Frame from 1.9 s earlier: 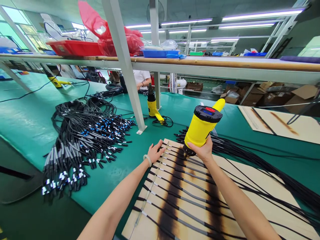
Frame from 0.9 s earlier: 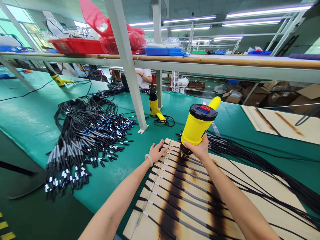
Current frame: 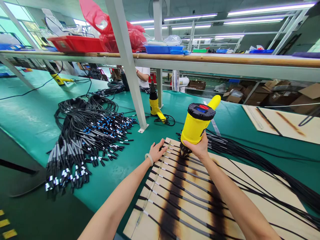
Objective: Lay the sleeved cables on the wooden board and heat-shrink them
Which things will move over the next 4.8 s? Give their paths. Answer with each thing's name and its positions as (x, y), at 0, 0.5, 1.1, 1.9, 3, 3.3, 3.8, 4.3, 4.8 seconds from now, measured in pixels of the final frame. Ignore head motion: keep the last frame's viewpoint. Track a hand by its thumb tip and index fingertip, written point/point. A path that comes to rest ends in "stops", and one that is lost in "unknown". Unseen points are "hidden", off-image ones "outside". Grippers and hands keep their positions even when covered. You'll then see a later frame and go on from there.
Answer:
yellow and black heat gun: (195, 125) (194, 125) (195, 125) (196, 118) (210, 133) (208, 134) (207, 135) (204, 134) (201, 133)
left hand: (166, 147)/(165, 138) (166, 147)/(165, 139) (166, 147)/(165, 139) (167, 147)/(165, 139) (163, 148)/(160, 140) (159, 158)/(160, 150) stops
right hand: (183, 141)/(194, 131) (181, 141)/(192, 131) (182, 141)/(193, 131) (184, 132)/(195, 124) (192, 148)/(205, 138) (191, 151)/(203, 140) (189, 150)/(202, 139) (187, 150)/(200, 139) (185, 149)/(197, 138)

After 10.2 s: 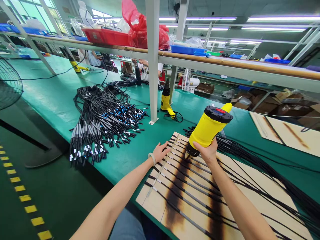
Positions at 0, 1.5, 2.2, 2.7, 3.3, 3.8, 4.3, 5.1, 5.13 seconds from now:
yellow and black heat gun: (207, 129) (210, 135) (208, 133) (207, 133) (207, 134) (206, 135) (207, 136) (214, 140) (213, 140)
right hand: (192, 142)/(203, 132) (194, 149)/(204, 140) (191, 148)/(202, 138) (191, 149)/(202, 139) (190, 150)/(201, 138) (190, 151)/(200, 138) (191, 153)/(202, 141) (196, 156)/(205, 145) (195, 155)/(205, 145)

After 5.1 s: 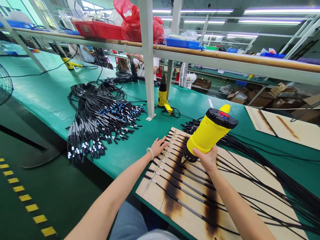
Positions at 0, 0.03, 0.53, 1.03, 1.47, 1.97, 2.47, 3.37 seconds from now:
yellow and black heat gun: (209, 133) (208, 133) (204, 131) (205, 133) (209, 137) (204, 134) (205, 136) (210, 141)
right hand: (191, 148)/(201, 138) (191, 148)/(201, 138) (188, 147)/(197, 138) (188, 150)/(196, 139) (191, 152)/(201, 142) (186, 151)/(194, 142) (187, 152)/(194, 140) (191, 158)/(201, 146)

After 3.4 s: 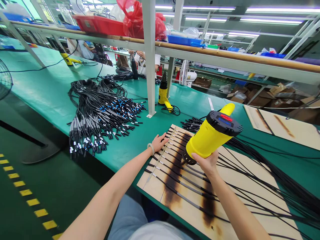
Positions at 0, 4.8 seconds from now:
left hand: (168, 138)/(167, 133) (164, 149)/(164, 140)

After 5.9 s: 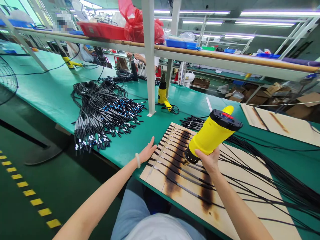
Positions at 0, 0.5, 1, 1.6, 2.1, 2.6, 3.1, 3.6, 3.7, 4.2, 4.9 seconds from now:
yellow and black heat gun: (211, 135) (206, 133) (207, 134) (200, 131) (198, 129) (198, 129) (197, 131) (198, 130) (201, 133) (204, 140) (196, 134)
left hand: (157, 144)/(154, 137) (158, 154)/(158, 142) stops
right hand: (192, 148)/(201, 139) (190, 149)/(197, 140) (190, 147)/(198, 139) (185, 145)/(193, 136) (183, 145)/(191, 135) (183, 145)/(191, 136) (181, 147)/(190, 138) (183, 147)/(192, 137) (185, 149)/(193, 139) (187, 155)/(194, 144) (181, 150)/(189, 141)

